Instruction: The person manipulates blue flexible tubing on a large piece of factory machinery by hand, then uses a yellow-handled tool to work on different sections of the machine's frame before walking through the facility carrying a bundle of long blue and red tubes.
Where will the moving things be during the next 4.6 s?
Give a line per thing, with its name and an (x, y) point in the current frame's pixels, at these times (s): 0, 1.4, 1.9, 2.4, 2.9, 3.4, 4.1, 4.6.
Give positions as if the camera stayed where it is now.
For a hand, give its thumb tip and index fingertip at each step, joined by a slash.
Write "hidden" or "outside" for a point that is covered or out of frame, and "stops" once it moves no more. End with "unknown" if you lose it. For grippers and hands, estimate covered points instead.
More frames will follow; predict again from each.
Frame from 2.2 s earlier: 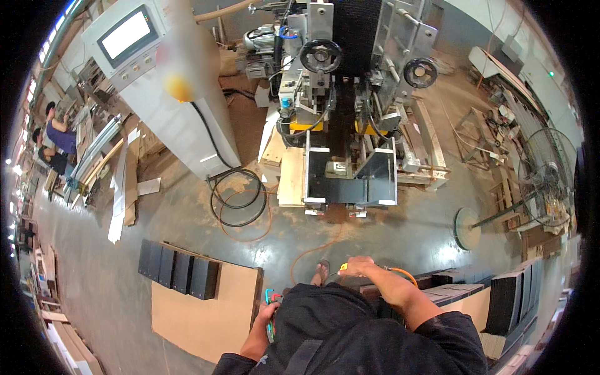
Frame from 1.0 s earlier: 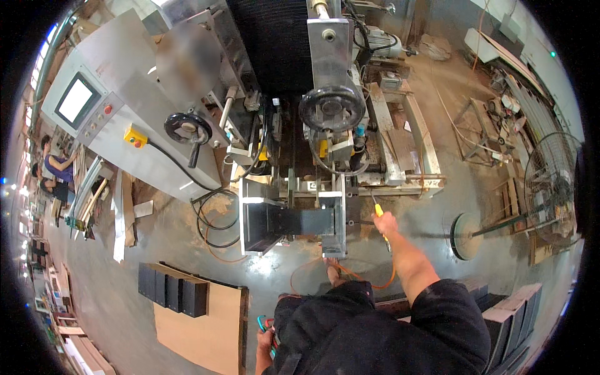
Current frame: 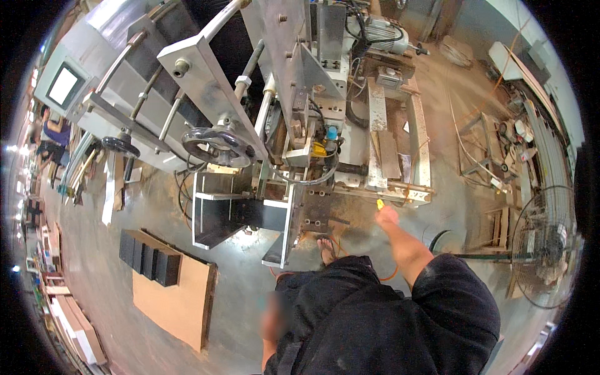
yellow air blow gun with orange hose: (381, 204) (395, 156) (396, 140) (417, 223) (424, 170) (396, 83) (394, 16) (378, 14)
left hand: (282, 313)/(275, 301) (314, 303)/(316, 295) (330, 290)/(337, 283) (352, 296)/(352, 286) (353, 295)/(362, 285) (366, 272)/(370, 263) (376, 252)/(369, 247) (376, 238)/(368, 237)
right hand: (375, 212)/(382, 210) (397, 164)/(400, 165) (396, 147)/(400, 149) (416, 228)/(419, 232) (423, 176)/(427, 179) (396, 89)/(398, 92) (398, 23)/(398, 23) (384, 18)/(383, 18)

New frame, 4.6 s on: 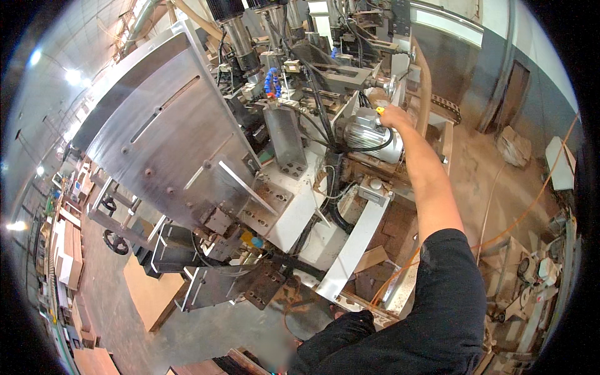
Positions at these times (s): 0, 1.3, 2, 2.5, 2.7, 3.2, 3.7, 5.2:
yellow air blow gun with orange hose: (381, 111) (422, 128) (390, 223) (412, 241) (406, 251) (393, 263) (386, 320) (368, 317)
multicolored hex key set in holder: hidden outside (275, 371) (265, 374) (264, 372) outside hidden outside
left hand: (282, 342)/(278, 337) (286, 353)/(285, 352) (279, 367)/(278, 367) (274, 372)/(272, 373) (273, 374)/(272, 374) (279, 374)/(279, 372) (276, 374)/(275, 368) outside
right hand: (385, 118)/(388, 115) (423, 135)/(428, 137) (385, 232)/(392, 234) (406, 249)/(411, 252) (395, 255)/(401, 258) (385, 270)/(393, 272) (391, 327)/(396, 325) (377, 324)/(382, 320)

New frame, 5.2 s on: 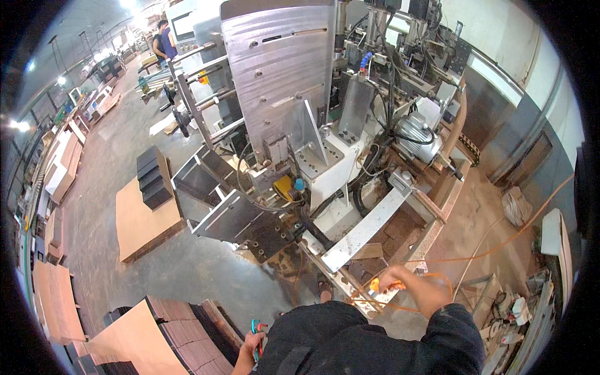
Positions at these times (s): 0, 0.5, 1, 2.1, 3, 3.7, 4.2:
yellow air blow gun with orange hose: (375, 285) (389, 201) (411, 122) (405, 64) (453, 81) (468, 118) (463, 175)
multicolored hex key set in holder: (257, 337) hidden hidden (271, 327) (273, 338) (261, 331) (247, 336)
long teal hex key: (254, 335) hidden hidden (267, 325) hidden (257, 329) (244, 333)
left hand: (264, 334)/(262, 334) (266, 335)/(265, 330) (267, 325)/(266, 320) (280, 316)/(277, 312) (283, 315)/(281, 312) (272, 320)/(271, 318) (258, 332)/(258, 329)
right hand: (382, 293)/(387, 292) (387, 208)/(393, 211) (413, 133)/(417, 133) (407, 72)/(410, 73) (454, 88)/(458, 87) (464, 127)/(467, 133) (462, 181)/(465, 182)

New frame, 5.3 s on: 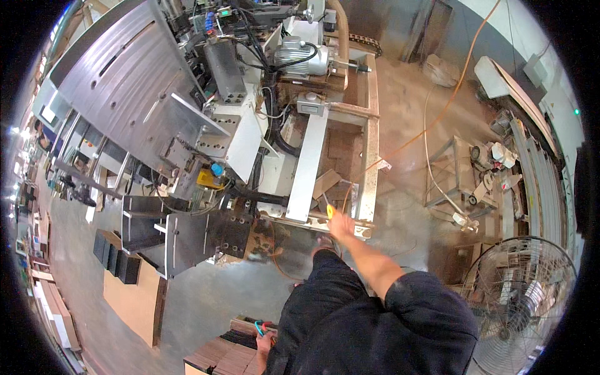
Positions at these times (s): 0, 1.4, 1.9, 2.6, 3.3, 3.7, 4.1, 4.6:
yellow air blow gun with orange hose: (331, 211) (373, 198) (393, 150) (384, 226) (261, 311) (271, 246) (259, 256) (163, 257)
multicolored hex key set in holder: (263, 332) (276, 291) (270, 285) (293, 315) (294, 317) (270, 335) (222, 338) (179, 330)
long teal hex key: (260, 330) (272, 288) (266, 284) (290, 315) (290, 316) (265, 333) (217, 338) (176, 329)
left hand: (272, 332)/(270, 331) (277, 279)/(275, 275) (276, 278)/(272, 273) (303, 315)/(299, 313) (300, 317)/(289, 317) (274, 330)/(268, 332) (223, 334)/(220, 337) (177, 324)/(178, 324)
right hand: (331, 220)/(337, 219) (371, 200)/(376, 202) (390, 155)/(396, 157) (378, 231)/(387, 234) (276, 321)/(276, 299) (276, 253)/(283, 241) (261, 262)/(272, 255) (161, 265)/(172, 260)

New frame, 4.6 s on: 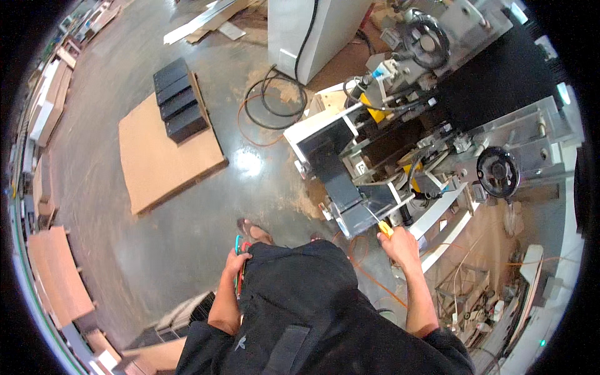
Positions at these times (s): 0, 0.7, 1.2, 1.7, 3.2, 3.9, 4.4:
yellow air blow gun with orange hose: (385, 229) (390, 241) (432, 231) (432, 235) hidden hidden hidden
multicolored hex key set in holder: (241, 260) (199, 231) (194, 182) (194, 177) (89, 137) (66, 123) (49, 107)
long teal hex key: (238, 256) (197, 225) (193, 176) (194, 170) (93, 133) (65, 70) (59, 71)
left hand: (249, 255)/(242, 251) (205, 230)/(203, 230) (199, 183)/(199, 180) (204, 172)/(203, 168) (92, 130)/(95, 128) (64, 119)/(70, 113) (45, 104)/(52, 94)
right hand: (380, 236)/(392, 240) (381, 236)/(383, 234) (425, 224)/(425, 230) (430, 238)/(430, 240) (93, 129)/(98, 130) (69, 56)/(69, 58) (61, 52)/(62, 55)

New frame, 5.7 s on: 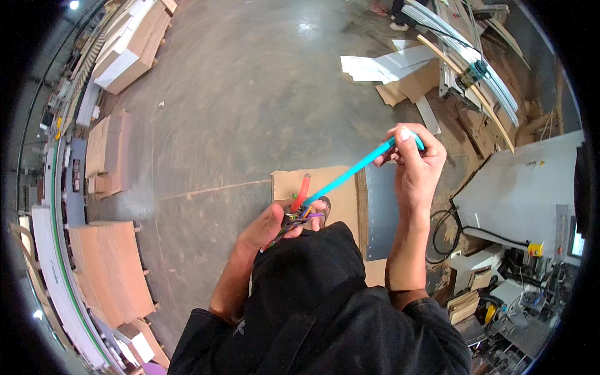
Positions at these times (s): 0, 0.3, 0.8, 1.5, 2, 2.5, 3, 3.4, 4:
multicolored hex key set in holder: (294, 218) (293, 208) (266, 201) (248, 185) (264, 138) (292, 78) (334, 24) (378, 24) (464, 38)
long teal hex key: (356, 169) (360, 149) (302, 149) (253, 181) (269, 134) (299, 74) (335, 22) (380, 22) (467, 37)
left hand: (272, 208)/(322, 206) (272, 182)/(325, 205) (255, 168)/(299, 173) (248, 160)/(274, 183) (271, 106)/(290, 129) (292, 53)/(314, 67) (333, 11)/(347, 20) (384, 22)/(386, 26) (457, 37)/(457, 38)
right hand: (399, 129)/(390, 132) (397, 122)/(390, 107) (324, 108)/(333, 117) (262, 149)/(273, 145) (278, 107)/(289, 98) (309, 62)/(322, 64) (329, 31)/(325, 35) (375, 42)/(373, 45) (327, 124)/(321, 127)

